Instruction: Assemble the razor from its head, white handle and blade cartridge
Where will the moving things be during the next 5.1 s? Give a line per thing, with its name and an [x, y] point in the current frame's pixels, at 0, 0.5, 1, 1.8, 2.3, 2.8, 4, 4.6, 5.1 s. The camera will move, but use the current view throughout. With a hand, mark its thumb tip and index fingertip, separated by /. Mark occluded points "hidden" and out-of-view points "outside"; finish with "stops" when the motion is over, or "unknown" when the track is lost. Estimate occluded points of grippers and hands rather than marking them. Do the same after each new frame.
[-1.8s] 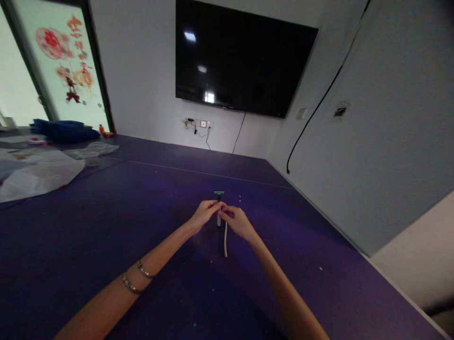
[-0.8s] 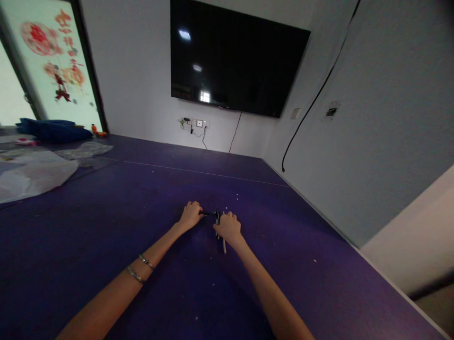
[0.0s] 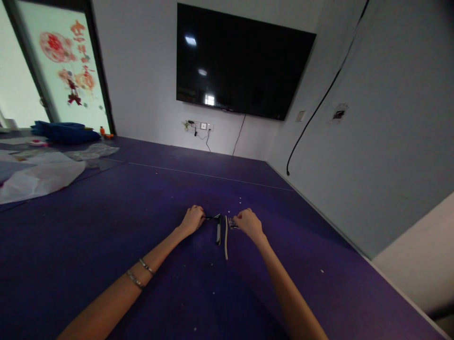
small dark blade cartridge: [209, 217] [208, 211] [226, 210] [235, 211] [238, 216] [236, 220] stops
left hand: [204, 217]/[205, 219] [205, 213]/[206, 214] [223, 215]/[224, 213] [231, 224]/[231, 210] [233, 228]/[233, 215] stops
right hand: [236, 217]/[237, 220] [239, 213]/[236, 213] [231, 213]/[229, 210] [242, 213]/[240, 211] [243, 218]/[242, 216] [241, 222]/[238, 221] stops

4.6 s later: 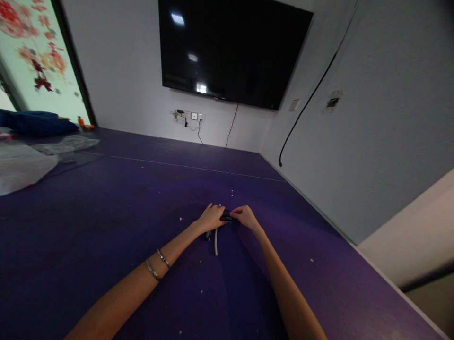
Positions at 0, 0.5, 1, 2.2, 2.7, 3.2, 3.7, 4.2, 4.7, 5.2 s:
razor with gray handle and green-black head: [209, 234] [209, 234] [209, 234] [209, 224] [209, 223] [229, 209] [269, 221] [277, 228] stops
long curved white handle: [216, 236] [216, 236] [216, 236] [216, 236] [216, 236] [216, 236] [216, 236] [218, 232] [238, 219] [264, 226]
left hand: [226, 222]/[226, 211] [226, 222]/[226, 211] [226, 222]/[227, 210] [216, 228]/[211, 225] [212, 228]/[209, 228] [228, 219]/[224, 221] [228, 230]/[221, 230] [218, 232]/[215, 234] [235, 226]/[231, 227] [242, 226]/[237, 227]
right hand: [232, 214]/[229, 215] [232, 215]/[229, 216] [235, 210]/[231, 210] [241, 212]/[239, 207] [245, 208]/[242, 204] [229, 208]/[228, 209] [265, 217]/[265, 220] [277, 226]/[275, 226] [247, 214]/[243, 214] [261, 216]/[258, 216]

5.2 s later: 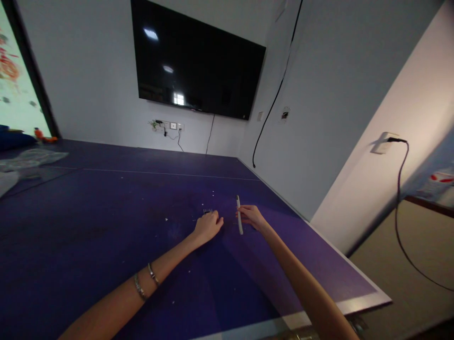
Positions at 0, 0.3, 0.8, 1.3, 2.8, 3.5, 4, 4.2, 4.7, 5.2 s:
long curved white handle: [239, 215] [263, 218] [260, 220] [262, 223] [260, 221] stops
clear blade cartridge tray: [208, 212] [209, 214] [208, 213] [208, 212] [266, 216] stops
left hand: [221, 218]/[218, 220] [207, 215]/[207, 208] [206, 218]/[207, 209] [206, 217]/[207, 209] [178, 213]/[176, 206] [170, 217]/[169, 211] [149, 218]/[148, 212] [144, 220]/[144, 215] [143, 223]/[143, 217] [142, 223]/[142, 217]
right hand: [238, 209]/[235, 210] [260, 214]/[259, 216] [259, 217]/[258, 219] [252, 211]/[249, 211] [270, 220]/[264, 212] [272, 219]/[264, 208] [240, 230]/[234, 218] [233, 232]/[231, 222] stops

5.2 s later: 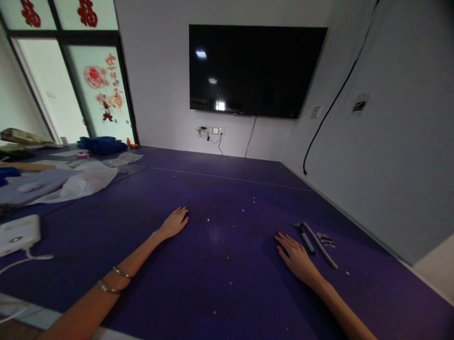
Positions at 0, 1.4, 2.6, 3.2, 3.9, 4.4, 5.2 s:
razor with gray handle and green-black head: [306, 240] [306, 236] [254, 227] [230, 224] [229, 220] stops
long curved white handle: [320, 246] [320, 246] [320, 246] [320, 246] [320, 246] [314, 233] [293, 237]
left hand: [188, 218]/[188, 212] [187, 217]/[188, 212] [255, 220]/[250, 230] [232, 219]/[227, 221] [233, 226]/[226, 228] stops
right hand: [279, 247]/[275, 238] [310, 245]/[307, 244] [254, 240]/[251, 233] [264, 240]/[261, 244] [263, 242]/[263, 252] [310, 233]/[308, 236] [292, 237]/[296, 244]

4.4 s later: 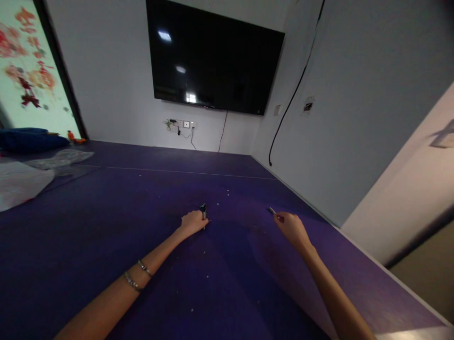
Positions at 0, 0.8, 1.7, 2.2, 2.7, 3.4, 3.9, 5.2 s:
long curved white handle: [278, 216] [262, 222] [216, 219] stops
clear blade cartridge tray: [287, 220] [287, 220] [287, 220] [287, 220] [288, 218] [287, 218] [247, 211] [225, 213]
left hand: [207, 220]/[202, 223] [207, 218]/[203, 223] [205, 214]/[202, 220] stops
right hand: [275, 217]/[273, 219] [261, 222]/[265, 228] [213, 217]/[219, 220] [255, 218]/[249, 209] [293, 226]/[283, 217] [291, 224]/[284, 218] [253, 216]/[245, 209] [231, 218]/[227, 206]

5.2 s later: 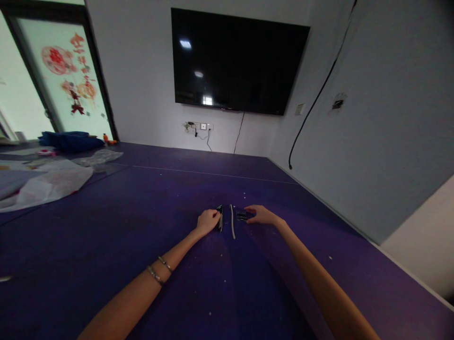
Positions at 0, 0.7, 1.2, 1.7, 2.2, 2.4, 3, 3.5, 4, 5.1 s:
razor with gray handle and green-black head: [221, 219] [221, 219] [220, 218] [220, 218] [220, 218] [220, 218] [219, 217] [219, 222] [206, 207] [204, 211]
left hand: [219, 213]/[218, 221] [219, 212]/[218, 221] [207, 206]/[208, 207] [203, 209]/[202, 204] [202, 209]/[202, 204] [203, 209]/[202, 204] [223, 213]/[215, 214] [223, 213]/[222, 215] [209, 201]/[211, 205] [208, 201]/[207, 208]
right hand: [248, 222]/[243, 209] [247, 218]/[244, 207] [257, 219]/[254, 215] stops

